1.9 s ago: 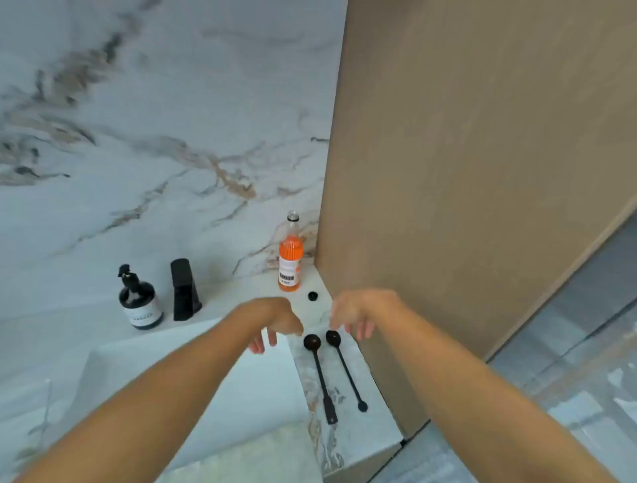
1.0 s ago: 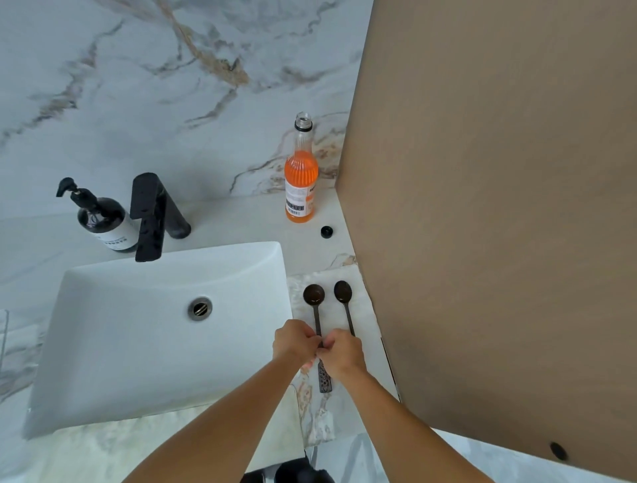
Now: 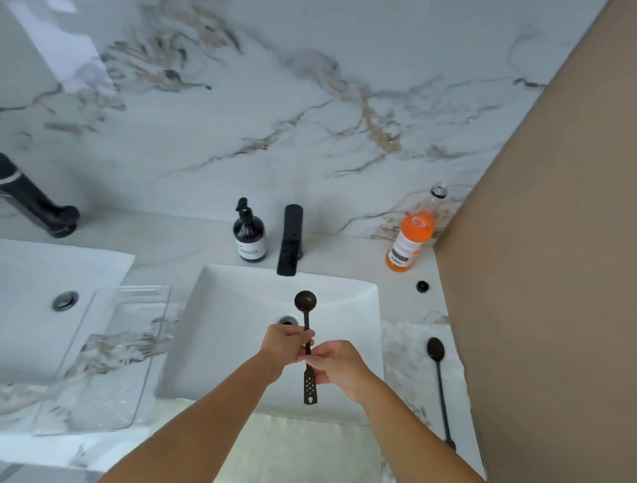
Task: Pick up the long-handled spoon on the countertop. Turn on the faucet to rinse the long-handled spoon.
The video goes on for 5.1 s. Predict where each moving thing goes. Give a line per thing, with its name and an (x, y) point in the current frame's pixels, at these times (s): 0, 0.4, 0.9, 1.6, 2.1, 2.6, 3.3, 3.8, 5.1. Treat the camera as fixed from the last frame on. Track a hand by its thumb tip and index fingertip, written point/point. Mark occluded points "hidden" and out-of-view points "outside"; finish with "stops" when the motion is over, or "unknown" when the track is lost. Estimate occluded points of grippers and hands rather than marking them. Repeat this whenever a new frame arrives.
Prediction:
dark round-bowl spoon with perforated handle: (308, 347) (276, 332) (284, 332) (289, 334) (287, 330) (286, 332) (280, 334) (273, 331) (274, 324)
left hand: (311, 336)/(313, 338) (281, 321)/(285, 325) (288, 319)/(291, 322) (292, 321)/(293, 325) (286, 315)/(291, 321) (287, 317)/(292, 323) (283, 320)/(287, 325) (279, 314)/(286, 320) (276, 309)/(286, 310)
right hand: (308, 360)/(308, 361) (295, 308)/(297, 311) (294, 227)/(299, 239) (294, 222)/(295, 233) (281, 283)/(280, 290) (283, 290)/(282, 293) (283, 292)/(281, 294) (283, 289)/(281, 290) (277, 284)/(279, 281)

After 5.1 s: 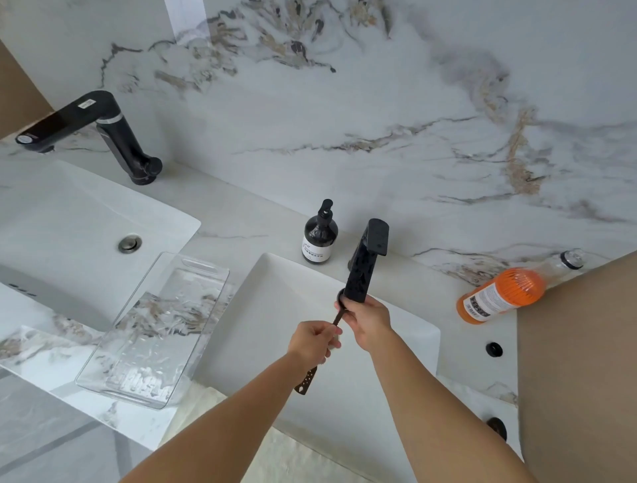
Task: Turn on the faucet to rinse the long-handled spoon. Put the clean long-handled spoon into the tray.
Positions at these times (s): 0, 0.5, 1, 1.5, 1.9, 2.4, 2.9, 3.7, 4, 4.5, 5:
dark round-bowl spoon with perforated handle: (323, 344) (324, 345) (324, 341) (325, 347) (321, 356) (330, 354) (326, 303) (300, 313) (211, 300) (161, 331) (164, 330)
left hand: (330, 329)/(341, 335) (330, 327)/(342, 339) (330, 324)/(341, 333) (327, 334)/(340, 336) (324, 345)/(338, 347) (328, 345)/(341, 351) (317, 314)/(327, 323) (295, 303)/(302, 311) (208, 299)/(212, 287) (154, 325)/(148, 329) (162, 322)/(164, 320)
right hand: (337, 302)/(339, 297) (342, 302)/(341, 304) (344, 294)/(343, 299) (402, 278)/(397, 257) (376, 290)/(355, 269) (343, 317)/(338, 306) (352, 299)/(342, 281) (293, 335)/(291, 321) (196, 314)/(199, 326) (145, 341)/(155, 344) (161, 346)/(147, 351)

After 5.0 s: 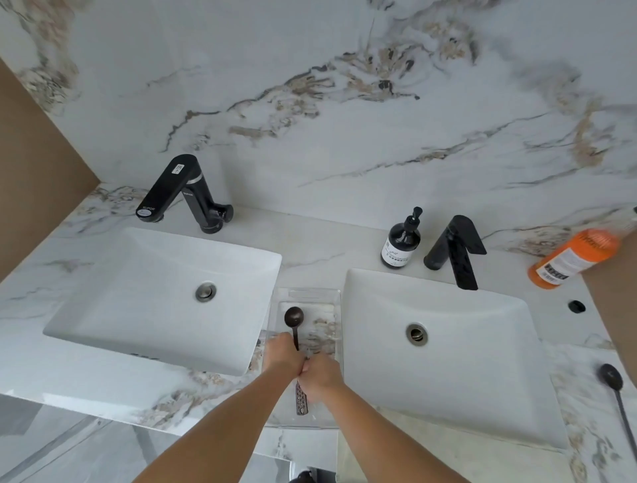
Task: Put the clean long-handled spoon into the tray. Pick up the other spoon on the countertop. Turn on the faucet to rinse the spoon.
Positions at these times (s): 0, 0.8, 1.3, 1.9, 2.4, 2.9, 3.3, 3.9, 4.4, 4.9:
slim dark oval spoon with knob end: (626, 422) (626, 422) (626, 422) (623, 426) (612, 412) (506, 374) (458, 364) (451, 357) (458, 359) (460, 354)
left hand: (295, 352)/(294, 350) (363, 339)/(368, 338) (552, 391)/(547, 389) (620, 420)/(615, 431) (622, 415)/(618, 416) (504, 371)/(507, 375) (455, 345)/(457, 349) (454, 337)/(456, 341) (459, 338)/(463, 343) (460, 333)/(464, 338)
right hand: (308, 373)/(306, 380) (400, 349)/(389, 349) (619, 413)/(608, 416) outside/(630, 437) (611, 430)/(620, 433) (499, 385)/(520, 393) (471, 379)/(467, 375) (483, 245)/(478, 260) (479, 246)/(473, 246) (482, 243)/(473, 241)

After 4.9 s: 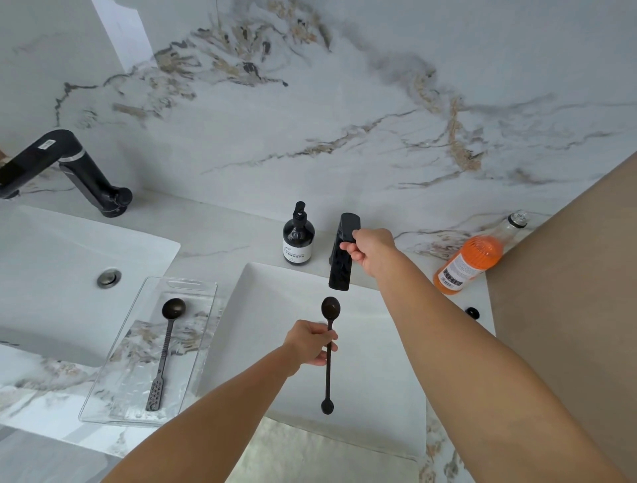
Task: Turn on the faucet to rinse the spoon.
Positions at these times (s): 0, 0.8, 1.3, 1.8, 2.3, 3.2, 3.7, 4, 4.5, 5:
slim dark oval spoon with knob end: (328, 356) (329, 353) (331, 350) (320, 345) (308, 333) (326, 340) (337, 336) (340, 310) (332, 298) (324, 296)
left hand: (332, 334)/(336, 340) (333, 331)/(337, 337) (333, 325)/(341, 334) (326, 324)/(332, 334) (322, 307)/(326, 321) (335, 308)/(339, 306) (331, 305)/(337, 293) (315, 302)/(319, 303) (293, 297)/(302, 289) (294, 282)/(301, 284)
right hand: (361, 243)/(355, 240) (375, 242)/(363, 249) (330, 308)/(328, 315) (330, 300)/(333, 308) (328, 295)/(329, 298) (340, 291)/(331, 286) (333, 309)/(323, 338) (348, 313)/(347, 326) (353, 302)/(347, 307) (355, 308)/(347, 313)

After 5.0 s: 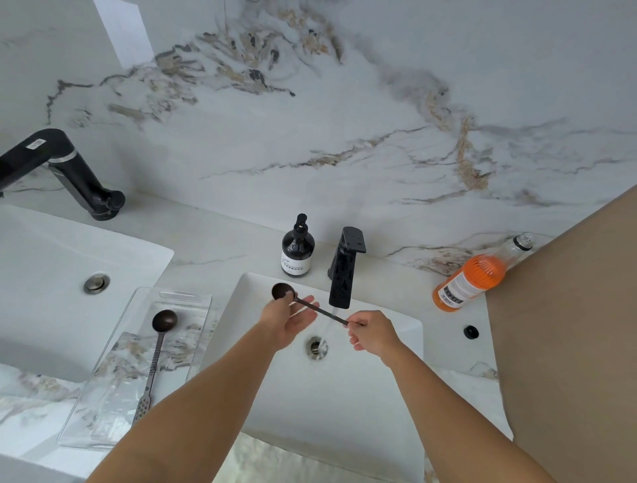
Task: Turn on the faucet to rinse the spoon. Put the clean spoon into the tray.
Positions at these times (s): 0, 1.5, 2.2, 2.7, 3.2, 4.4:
slim dark oval spoon with knob end: (323, 313) (330, 363) (352, 339) (344, 329) (230, 329) (171, 366)
left hand: (293, 296)/(299, 298) (346, 323)/(360, 319) (365, 332)/(369, 318) (348, 320)/(347, 311) (233, 337)/(233, 332) (150, 377)/(146, 384)
right hand: (355, 325)/(346, 330) (344, 335)/(321, 346) (338, 338)/(338, 343) (329, 365)/(327, 363) (216, 373)/(223, 377) (178, 391)/(178, 384)

